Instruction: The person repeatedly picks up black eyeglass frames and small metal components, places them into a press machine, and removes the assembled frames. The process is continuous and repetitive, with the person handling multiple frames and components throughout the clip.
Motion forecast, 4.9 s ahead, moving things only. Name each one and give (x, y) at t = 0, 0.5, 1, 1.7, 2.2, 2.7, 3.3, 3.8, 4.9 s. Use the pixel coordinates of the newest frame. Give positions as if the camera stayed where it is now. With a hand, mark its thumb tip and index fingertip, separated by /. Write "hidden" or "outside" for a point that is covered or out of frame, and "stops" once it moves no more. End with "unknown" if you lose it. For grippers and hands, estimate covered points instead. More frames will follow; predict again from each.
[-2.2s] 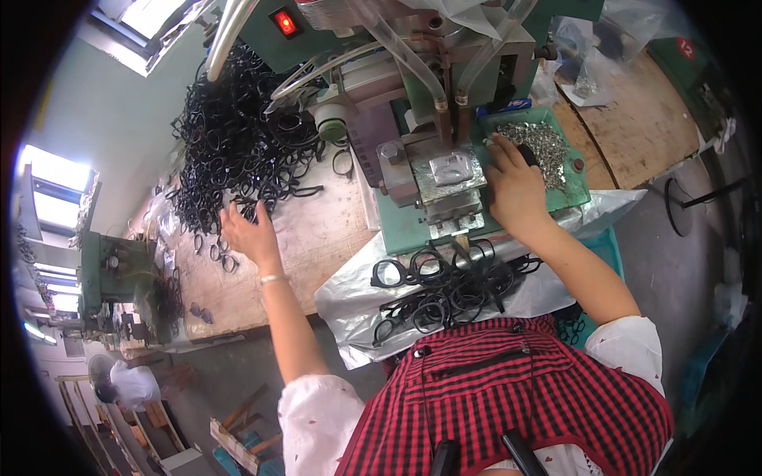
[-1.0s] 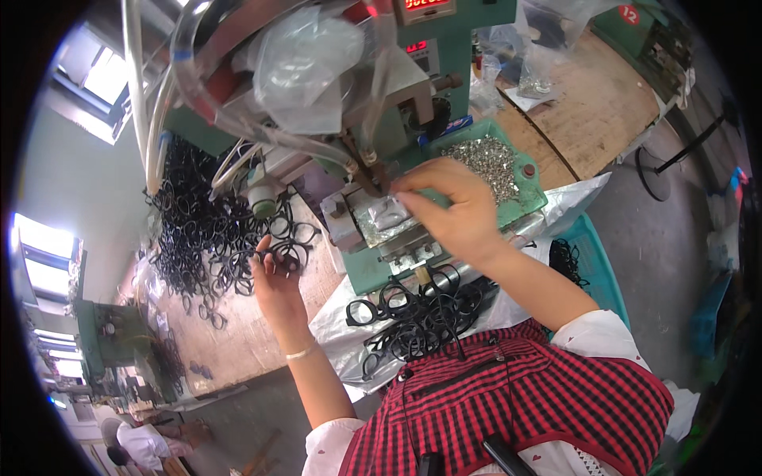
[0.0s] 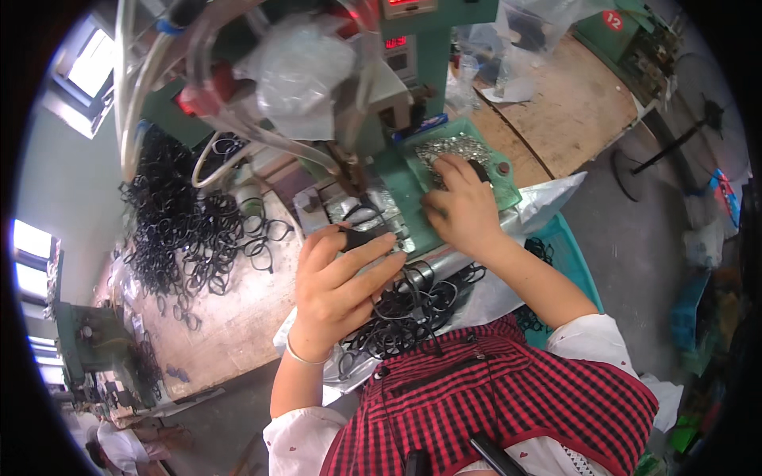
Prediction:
black eyeglass frame: hidden (244, 262) (247, 276) (239, 278) (235, 249) (380, 257) (395, 251) (395, 251) hidden
black eyeglass frame: hidden hidden hidden hidden hidden hidden (265, 235) (249, 247) (319, 283)
left hand: (391, 278)/(401, 257) (243, 260)/(230, 252) (242, 241)/(244, 251) (227, 270)/(238, 259) (241, 242)/(238, 218) (388, 270)/(393, 261) (177, 283)/(165, 274) (246, 251)/(244, 245) (350, 329)/(345, 320)
right hand: (434, 209)/(436, 205) (436, 208)/(433, 197) (490, 178)/(490, 168) (379, 193)/(384, 156) (371, 213)/(376, 155) (423, 203)/(424, 194) (449, 164)/(444, 155) (519, 198)/(520, 187) (386, 213)/(380, 156)

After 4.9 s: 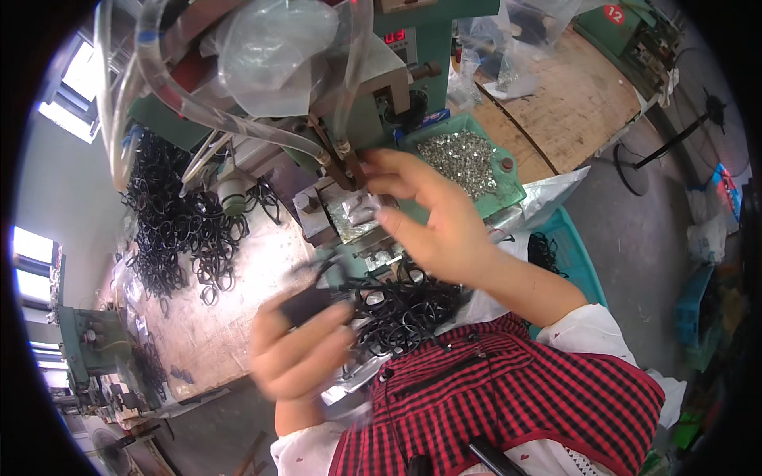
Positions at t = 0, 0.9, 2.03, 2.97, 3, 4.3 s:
black eyeglass frame: (316, 292) (376, 260) (376, 260) hidden hidden hidden
left hand: (349, 337)/(344, 329) (248, 293)/(224, 283) (356, 331)/(370, 324) (344, 254)/(369, 261) (358, 231)/(379, 246) (375, 315)/(347, 271)
right hand: (382, 215)/(374, 155) (411, 194)/(408, 189) (385, 186)/(382, 175) (427, 173)/(419, 143) (434, 168)/(428, 140) (405, 187)/(396, 183)

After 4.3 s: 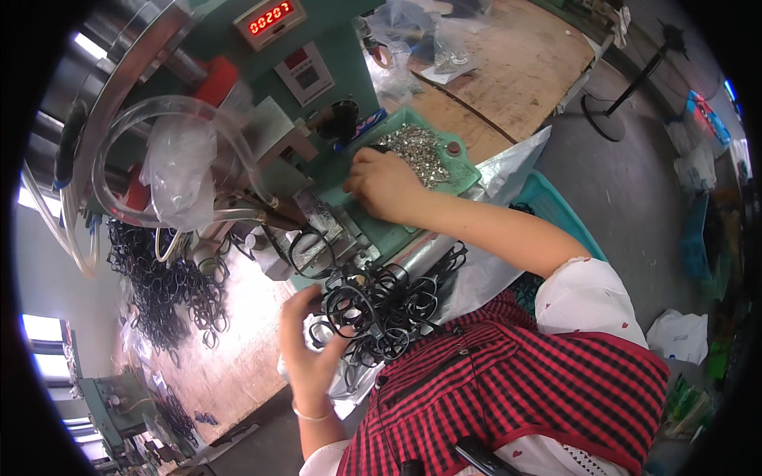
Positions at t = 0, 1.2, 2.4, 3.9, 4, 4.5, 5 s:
black eyeglass frame: hidden (227, 403) (339, 276) (346, 275) (346, 275) (346, 275) hidden
black eyeglass frame: hidden hidden hidden (234, 295) (208, 296) (189, 347) (334, 278)
left hand: (351, 327)/(316, 291) (240, 412)/(281, 405) (334, 253)/(358, 276) (229, 292)/(229, 291) (201, 295)/(209, 295) (165, 342)/(182, 317) (331, 255)/(364, 270)
right hand: (363, 195)/(353, 193) (317, 216)/(310, 212) (423, 135)/(431, 108) (433, 181)/(428, 172) (388, 197)/(376, 191) (307, 221)/(301, 170) (419, 147)/(418, 122)

